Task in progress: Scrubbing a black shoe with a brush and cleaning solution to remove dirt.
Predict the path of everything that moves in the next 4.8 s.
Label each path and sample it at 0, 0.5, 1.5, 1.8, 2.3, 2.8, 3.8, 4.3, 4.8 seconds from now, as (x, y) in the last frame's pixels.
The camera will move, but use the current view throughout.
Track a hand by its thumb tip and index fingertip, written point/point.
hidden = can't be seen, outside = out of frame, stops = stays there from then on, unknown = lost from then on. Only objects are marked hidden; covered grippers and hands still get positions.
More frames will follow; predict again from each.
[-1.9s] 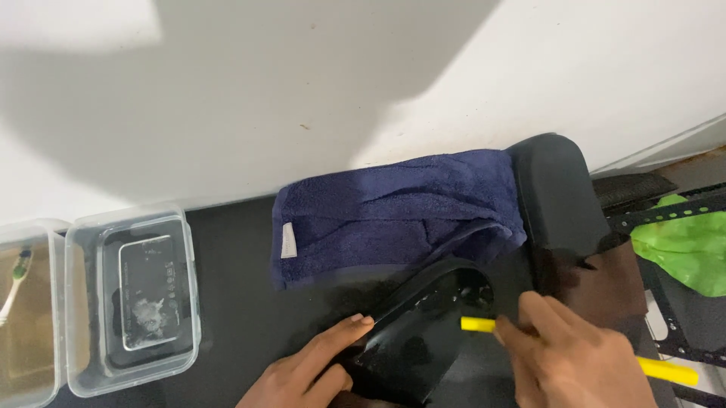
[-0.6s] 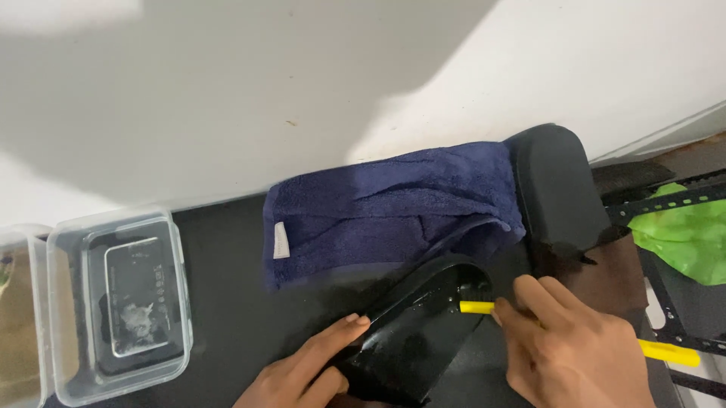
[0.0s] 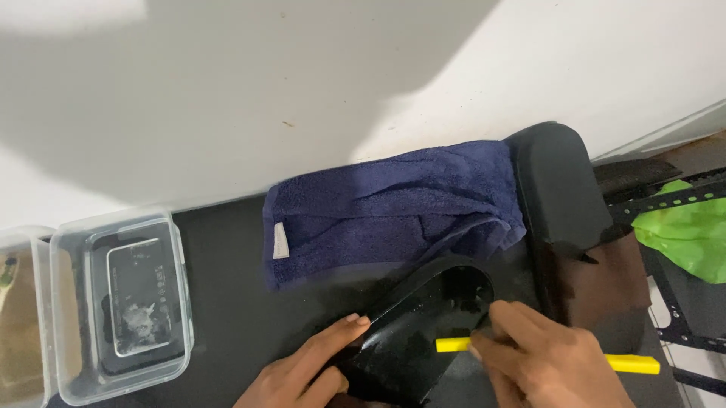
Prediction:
yellow toothbrush: (548, 354) (549, 302) (522, 405) (525, 315) (500, 362) (490, 345) (477, 368) (455, 379) (494, 341)
left hand: (357, 378)/(337, 402) (353, 377)/(334, 397) (352, 375)/(338, 395) (347, 375)/(331, 400) (356, 383)/(336, 398) (349, 391)/(370, 331) (355, 403)/outside (357, 401)/(373, 342) (352, 402)/(365, 341)
right hand: (492, 349)/(477, 349) (505, 298)/(478, 283) (454, 391)/(453, 391) (471, 308)/(462, 289) (435, 399)/(439, 377) (424, 376)/(422, 345) (407, 379)/(427, 386) outside/(404, 404) (440, 353)/(427, 327)

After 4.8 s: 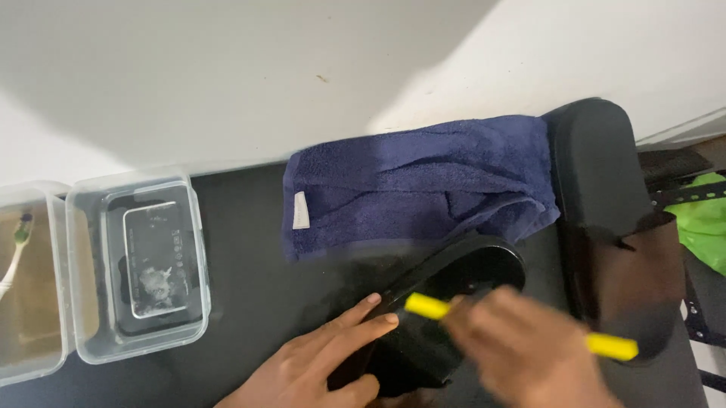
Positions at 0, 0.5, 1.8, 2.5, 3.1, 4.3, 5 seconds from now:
yellow toothbrush: (522, 326) (506, 351) (603, 321) (546, 339) (518, 351) (506, 333) (510, 330)
left hand: (371, 378)/(388, 318) (380, 380)/(356, 382) (376, 370)/(355, 381) (383, 377)/(350, 386) (390, 383)/(369, 369) (384, 395)/(384, 348) (365, 359)/(384, 346)
right hand: (463, 335)/(450, 308) (440, 351)/(433, 336) (538, 316)/(516, 301) (480, 350)/(471, 342) (452, 369)/(448, 365) (442, 351)/(441, 347) (439, 340)/(432, 330)

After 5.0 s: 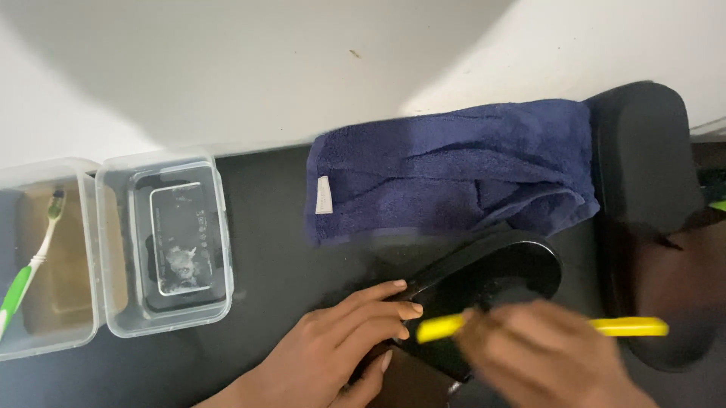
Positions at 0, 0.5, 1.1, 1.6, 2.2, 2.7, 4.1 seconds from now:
yellow toothbrush: (542, 328) (532, 351) (543, 351) (565, 330) (543, 354) (546, 365) (533, 361)
left hand: (388, 349)/(408, 337) (387, 348)/(400, 354) (388, 351)/(401, 355) (402, 361)/(404, 351) (402, 360)/(394, 357) (404, 361)/(395, 357) (390, 355)/(383, 359)
right hand: (464, 334)/(457, 324) (487, 400)/(475, 388) outside/(496, 402) (503, 389)/(489, 357) (466, 388)/(465, 372) (470, 394)/(480, 388) (456, 387)/(470, 387)

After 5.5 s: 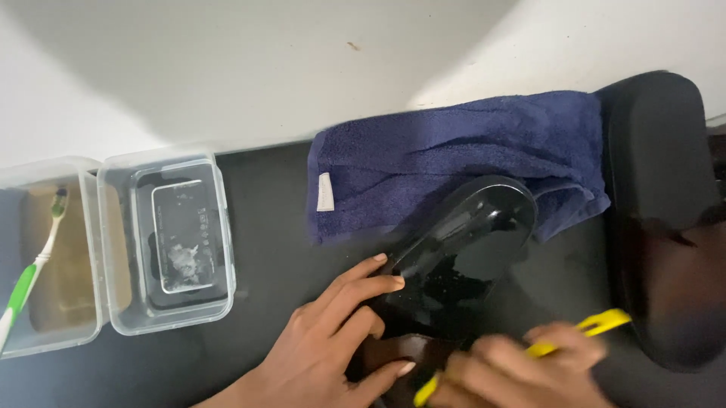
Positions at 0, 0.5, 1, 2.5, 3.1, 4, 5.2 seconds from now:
yellow toothbrush: (523, 356) (549, 339) (543, 334) (507, 347) (528, 345) (545, 322) (499, 353)
left hand: (413, 362)/(375, 341) (413, 363)/(378, 343) (410, 362)/(375, 343) (396, 350)/(406, 329) stops
right hand: (471, 358)/(454, 358) (467, 350)/(469, 361) (466, 371)/(497, 364) (443, 367)/(461, 379) (479, 342)/(486, 368) (471, 373)/(460, 377) (443, 363)/(435, 375)

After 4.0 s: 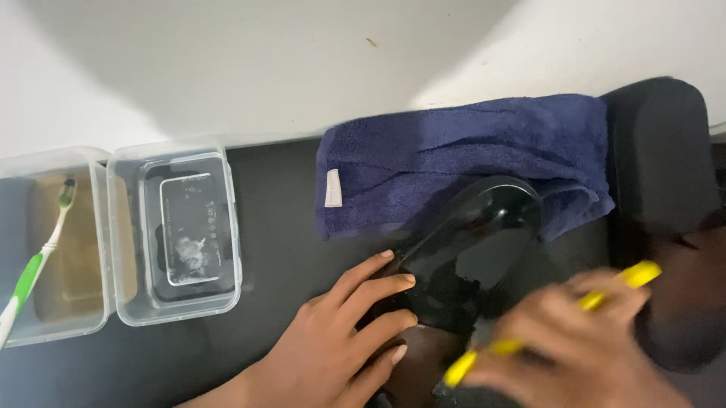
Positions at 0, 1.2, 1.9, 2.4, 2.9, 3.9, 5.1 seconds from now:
yellow toothbrush: (551, 322) (505, 352) (494, 357) (531, 323) (490, 367) (515, 333) (490, 332)
left hand: (403, 346)/(414, 326) (401, 348)/(413, 327) (402, 350)/(406, 327) (401, 347)/(410, 328) (402, 347)/(410, 327) (398, 342)/(410, 320) (400, 343)/(408, 313)
right hand: (478, 371)/(467, 375) (449, 361)/(440, 373) (459, 351)/(445, 367) (442, 338)/(446, 344) (454, 341)/(453, 354) (442, 346)/(446, 362) (445, 325)/(437, 341)

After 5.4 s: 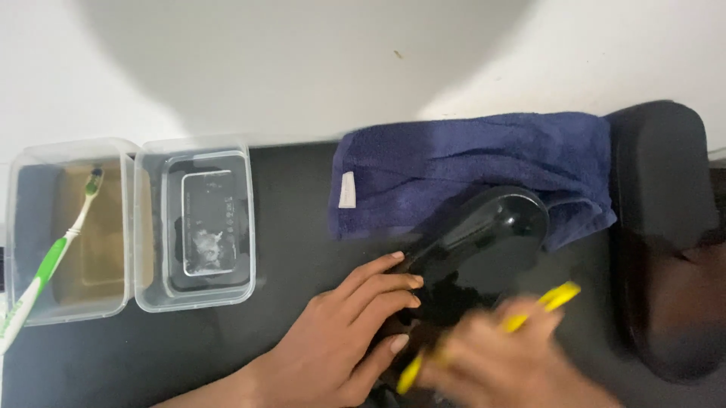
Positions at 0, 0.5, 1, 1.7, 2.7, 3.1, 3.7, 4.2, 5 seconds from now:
yellow toothbrush: (489, 337) (543, 307) (512, 314) (513, 308) (548, 313) (535, 307) (537, 322) (506, 347) (508, 353)
left hand: (402, 337)/(416, 307) (402, 337)/(411, 322) (399, 338)/(412, 317) (397, 335)/(416, 309) (398, 338)/(423, 315) stops
right hand: (433, 351)/(437, 361) (454, 311)/(451, 316) (443, 331)/(433, 334) (452, 331)/(433, 327) (484, 339)/(486, 343) (472, 314)/(464, 316) (454, 362)/(522, 337) (433, 384)/(504, 360) (434, 380)/(516, 358)

